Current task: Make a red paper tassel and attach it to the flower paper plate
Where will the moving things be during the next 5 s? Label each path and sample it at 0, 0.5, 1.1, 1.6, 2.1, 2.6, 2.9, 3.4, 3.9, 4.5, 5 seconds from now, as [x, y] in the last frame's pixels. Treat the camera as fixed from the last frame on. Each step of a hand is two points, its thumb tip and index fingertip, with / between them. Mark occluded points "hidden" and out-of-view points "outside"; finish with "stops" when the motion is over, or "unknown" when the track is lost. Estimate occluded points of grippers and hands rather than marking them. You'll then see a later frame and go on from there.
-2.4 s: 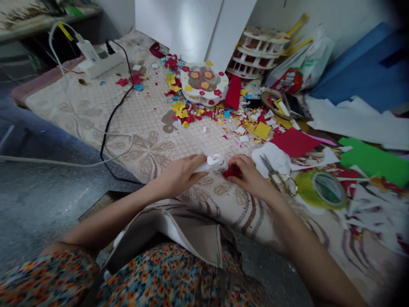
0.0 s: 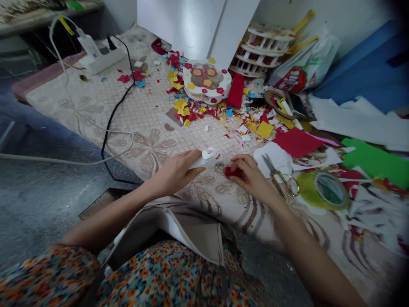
right hand: [230, 175]/[231, 172] [229, 176]/[230, 171] [228, 175]/[228, 169] [228, 176]/[228, 169] [228, 176]/[228, 169] [230, 168]/[230, 169] [229, 167]/[230, 167] [232, 170]/[232, 167] stops

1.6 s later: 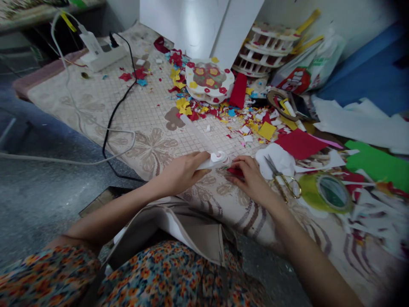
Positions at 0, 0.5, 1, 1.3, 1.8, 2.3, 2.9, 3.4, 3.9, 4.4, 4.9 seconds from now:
white hot glue gun: [214, 159] [214, 159] [208, 155] [207, 155] [207, 156] [208, 157] stops
right hand: [229, 176]/[230, 170] [229, 176]/[230, 170] [232, 169]/[232, 170] [230, 168]/[232, 168] [234, 171]/[234, 168] [234, 171]/[234, 169] [234, 172]/[234, 170] [234, 171]/[232, 169] stops

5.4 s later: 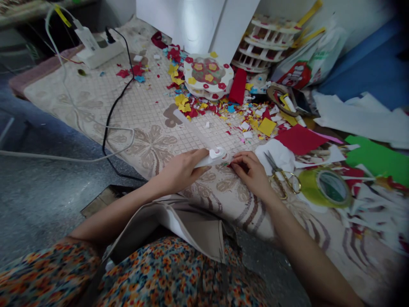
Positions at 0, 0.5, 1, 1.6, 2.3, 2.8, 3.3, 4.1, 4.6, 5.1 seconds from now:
white hot glue gun: [213, 156] [217, 159] [218, 160] [217, 159] [204, 151] [214, 152] [218, 154] [222, 156] [212, 147] [197, 146]
left hand: [207, 167]/[207, 164] [208, 169]/[210, 164] [209, 169]/[211, 165] [209, 169]/[210, 165] [202, 164]/[198, 164] [205, 157]/[209, 145] [205, 158]/[209, 146] [209, 159]/[216, 148] [203, 154]/[207, 143] [202, 160]/[192, 164]
right hand: [233, 164]/[232, 165] [234, 165]/[232, 165] [233, 164]/[232, 165] [234, 164]/[232, 165] [230, 166]/[231, 165] [229, 165]/[231, 165] [229, 165]/[231, 166] [223, 194]/[215, 193] [242, 177]/[240, 171] [238, 167]/[233, 165]

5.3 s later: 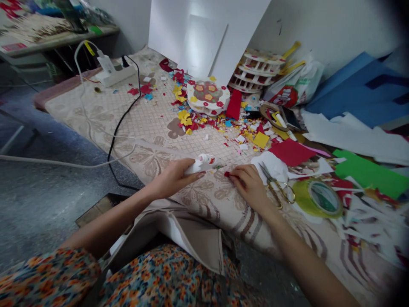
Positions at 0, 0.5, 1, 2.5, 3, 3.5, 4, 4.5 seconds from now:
white hot glue gun: [200, 163] [205, 168] [212, 170] [208, 167] [202, 162] [198, 160] [193, 160] [156, 126]
left hand: [202, 174]/[191, 178] [205, 179]/[195, 182] [208, 179]/[201, 182] [202, 176]/[192, 179] [198, 173]/[187, 176] [196, 170]/[187, 173] [194, 170]/[184, 173] [165, 137]/[161, 140]
right hand: [232, 177]/[229, 176] [231, 178]/[227, 178] [231, 178]/[228, 177] [232, 179]/[227, 173] [233, 182]/[226, 176] [232, 186]/[223, 179] [232, 186]/[222, 178] [238, 183]/[234, 172]

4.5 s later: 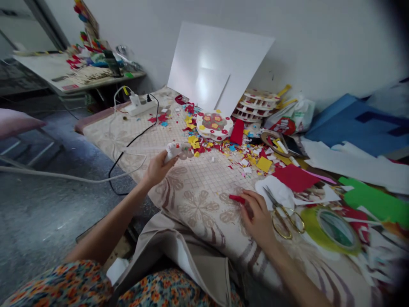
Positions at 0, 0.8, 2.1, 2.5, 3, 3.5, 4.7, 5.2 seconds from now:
white hot glue gun: [172, 151] [170, 124] stops
red paper tassel: [237, 199] [237, 198] [246, 186] [242, 185] [239, 186] [243, 181] stops
left hand: [177, 159]/[173, 161] [174, 133]/[170, 130] [241, 183]/[240, 181] [241, 180]/[240, 180] [237, 183]/[235, 184] [241, 172]/[238, 174] [246, 180]/[239, 180] [245, 181]/[238, 183]
right hand: [244, 206]/[239, 195] [242, 202]/[236, 193] [247, 182]/[244, 184] [243, 184]/[243, 186] [240, 185]/[239, 187] [247, 181]/[245, 186] [249, 184]/[242, 181] [246, 181]/[249, 178]

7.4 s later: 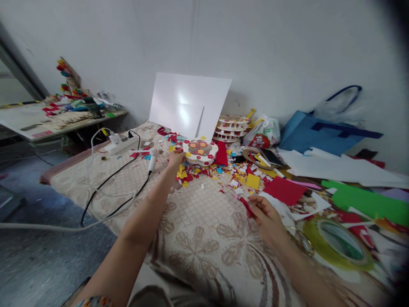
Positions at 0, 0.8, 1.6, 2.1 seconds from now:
red paper tassel: [247, 207] [226, 217] [218, 211] [218, 213]
flower-decorated paper plate: [199, 150] [217, 181] stops
left hand: [183, 147]/[183, 148] [199, 189]/[193, 187] [183, 200]/[179, 191] [158, 165]/[151, 161]
right hand: [250, 203]/[250, 199] [229, 221]/[225, 213] [222, 218]/[217, 209] [221, 218]/[218, 210]

